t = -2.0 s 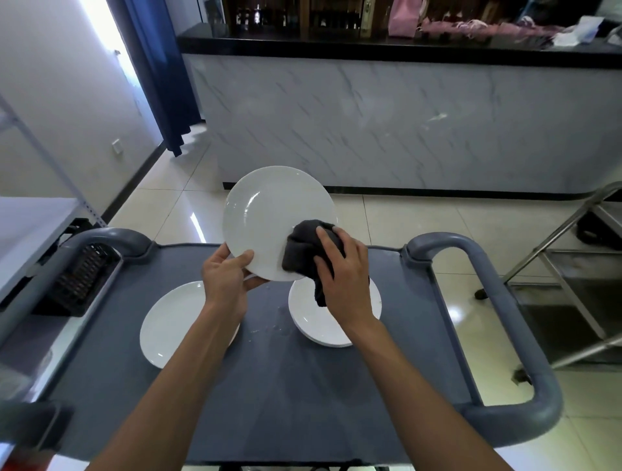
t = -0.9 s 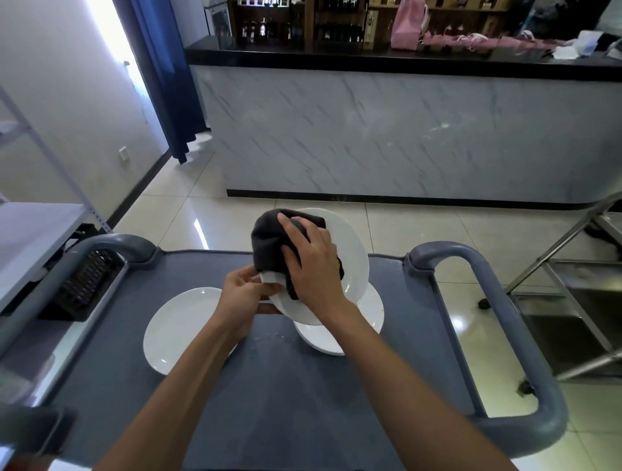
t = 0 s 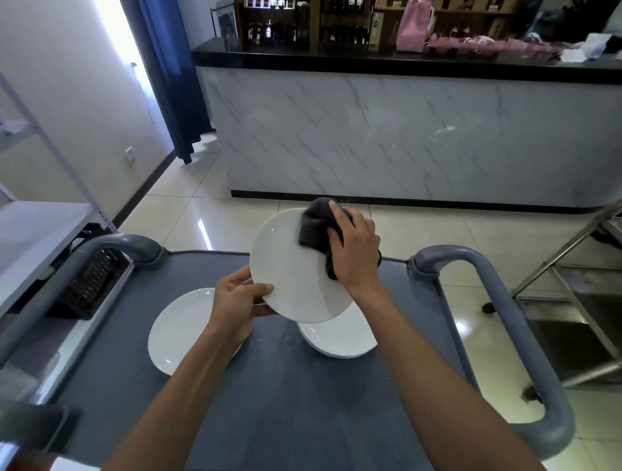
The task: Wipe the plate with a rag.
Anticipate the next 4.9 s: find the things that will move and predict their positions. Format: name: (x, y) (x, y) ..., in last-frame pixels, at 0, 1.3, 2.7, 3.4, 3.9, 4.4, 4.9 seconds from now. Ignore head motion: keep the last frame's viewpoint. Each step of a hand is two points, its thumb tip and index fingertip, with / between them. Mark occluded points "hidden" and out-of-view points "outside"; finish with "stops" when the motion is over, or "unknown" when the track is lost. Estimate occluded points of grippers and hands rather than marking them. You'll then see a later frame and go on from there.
dark gray rag with yellow patch: (323, 228) (327, 261) (298, 248) (301, 257) (292, 276) (304, 289) (278, 288)
white round plate: (303, 264) (293, 261) (271, 265) (274, 264) (267, 274) (269, 265) (263, 266)
left hand: (271, 290)/(276, 267) (262, 287)/(262, 264) (241, 263)/(247, 249) (224, 268)/(237, 288) (245, 285)/(253, 291) (229, 268)/(239, 267) (235, 266)/(238, 256)
right hand: (332, 229)/(335, 204) (337, 262)/(338, 241) (313, 252)/(310, 221) (322, 254)/(313, 235) (311, 272)/(297, 254) (319, 289)/(303, 267) (296, 281)/(287, 254)

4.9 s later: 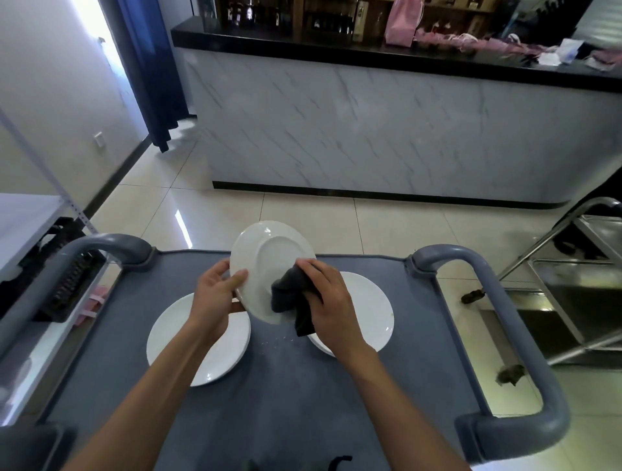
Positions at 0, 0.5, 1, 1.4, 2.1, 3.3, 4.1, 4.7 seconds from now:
dark gray rag with yellow patch: (293, 294) (295, 275) (311, 278) (306, 267) (328, 262) (307, 298) (330, 257) (296, 254)
white round plate: (274, 271) (289, 298) (307, 290) (305, 289) (305, 288) (303, 262) (312, 284) (305, 298)
left hand: (245, 272)/(248, 260) (270, 287)/(275, 280) (287, 284)/(293, 270) (290, 284)/(293, 272) (272, 288)/(277, 273) (267, 272)/(268, 261) (279, 283)/(285, 270) (284, 292)/(288, 277)
right hand: (310, 286)/(301, 259) (306, 271)/(310, 245) (322, 278)/(328, 252) (320, 264)/(320, 239) (338, 254)/(344, 234) (320, 303)/(318, 276) (341, 255)/(337, 228) (308, 247)/(303, 221)

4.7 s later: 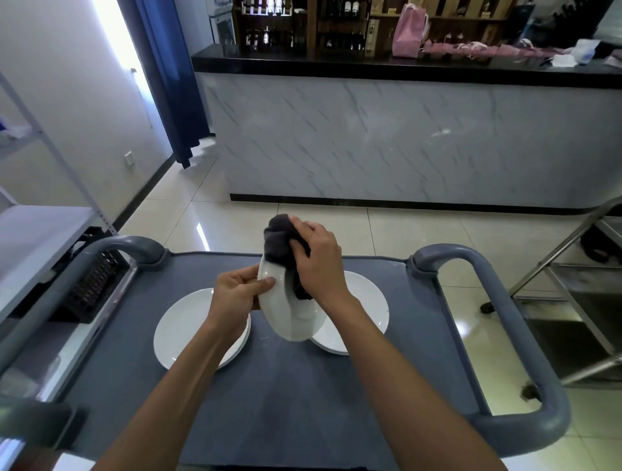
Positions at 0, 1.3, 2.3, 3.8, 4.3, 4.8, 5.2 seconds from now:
dark gray rag with yellow patch: (285, 247) (336, 262) (375, 287) (390, 322) (369, 320) (307, 305) (230, 310)
white round plate: (293, 287) (282, 242) (321, 256) (339, 308) stops
left hand: (273, 281)/(278, 268) (247, 254)/(250, 238) (303, 252)/(310, 246) (335, 351)/(345, 343) (329, 341)/(331, 333) (265, 322)/(271, 310) (195, 330)/(198, 317)
right hand: (296, 240)/(292, 216) (338, 248)/(343, 236) (378, 281)/(392, 259) (392, 317)/(406, 295) (373, 317)/(384, 294) (312, 306)/(315, 280) (240, 311)/(229, 291)

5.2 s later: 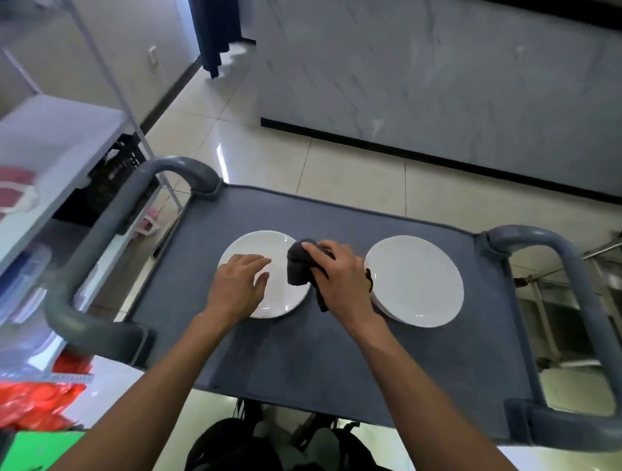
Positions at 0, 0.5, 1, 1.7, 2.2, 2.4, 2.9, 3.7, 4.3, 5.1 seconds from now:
dark gray rag with yellow patch: (307, 265) (281, 278) (275, 280) (269, 280) (267, 293) (267, 294) (276, 274) (288, 238) (350, 200) (425, 170)
white round plate: (264, 274) (264, 274) (264, 274) (264, 274) (273, 285) (272, 285) (274, 286) (300, 254) (364, 208) (412, 214)
left hand: (263, 276)/(265, 263) (233, 280)/(226, 262) (234, 272)/(227, 257) (228, 261)/(228, 260) (234, 270)/(240, 266) (232, 273)/(239, 267) (235, 280)/(244, 279) (262, 264)/(276, 248) (321, 232)/(334, 209) (371, 236)/(385, 210)
right hand: (317, 268)/(308, 245) (295, 284)/(279, 262) (289, 290)/(273, 264) (272, 304)/(265, 276) (277, 301)/(273, 276) (274, 302)/(273, 277) (280, 282)/(279, 258) (292, 239)/(289, 218) (355, 213)/(355, 178) (434, 176)/(431, 144)

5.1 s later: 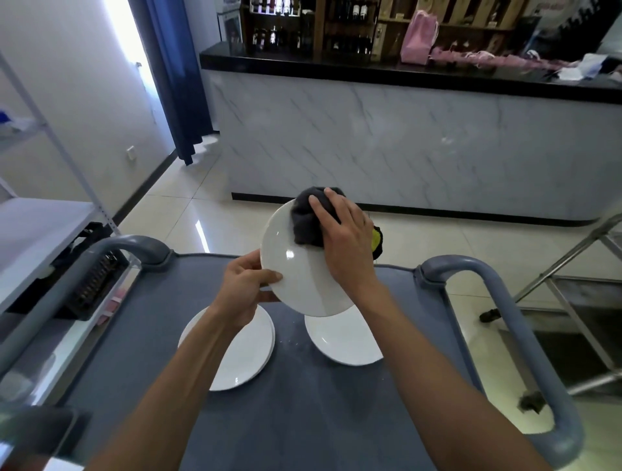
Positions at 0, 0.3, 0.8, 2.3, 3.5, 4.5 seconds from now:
dark gray rag with yellow patch: (319, 218) (335, 220) (317, 255) (329, 243) (355, 255) (356, 241)
white round plate: (313, 255) (316, 240) (317, 218) (346, 277) (318, 271) (321, 258)
left hand: (279, 279)/(288, 255) (284, 269)/(289, 247) (292, 251)/(292, 228) (307, 289)/(316, 269) (282, 291)/(287, 268) (269, 248)/(294, 266)
right hand: (327, 222)/(318, 197) (344, 227)/(339, 201) (325, 266)/(322, 238) (332, 247)/(324, 223) (354, 255)/(361, 224) (367, 250)/(369, 220)

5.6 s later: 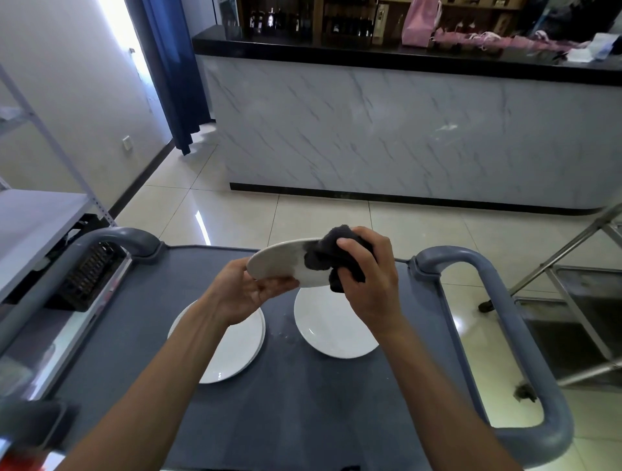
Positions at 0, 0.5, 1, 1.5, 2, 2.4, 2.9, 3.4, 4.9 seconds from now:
dark gray rag with yellow patch: (337, 253) (330, 277) (328, 283) (308, 269) (297, 262) (291, 256) (304, 240) (306, 253) (295, 277)
white round plate: (298, 262) (287, 257) (282, 245) (293, 264) (296, 279) (296, 284) (300, 282) (304, 280) (293, 249)
left hand: (268, 270)/(284, 267) (250, 260)/(258, 254) (249, 253)/(251, 236) (271, 269)/(271, 248) (288, 281)/(284, 253) (282, 286)/(281, 259) (277, 282)/(279, 259) (284, 281)/(289, 259) (267, 255)/(266, 236)
right hand: (350, 256)/(342, 236) (345, 280)/(332, 264) (343, 286)/(324, 267) (322, 269)/(310, 241) (309, 257)/(293, 232) (302, 251)/(289, 230) (312, 244)/(309, 219) (313, 258)/(308, 230) (306, 283)/(304, 258)

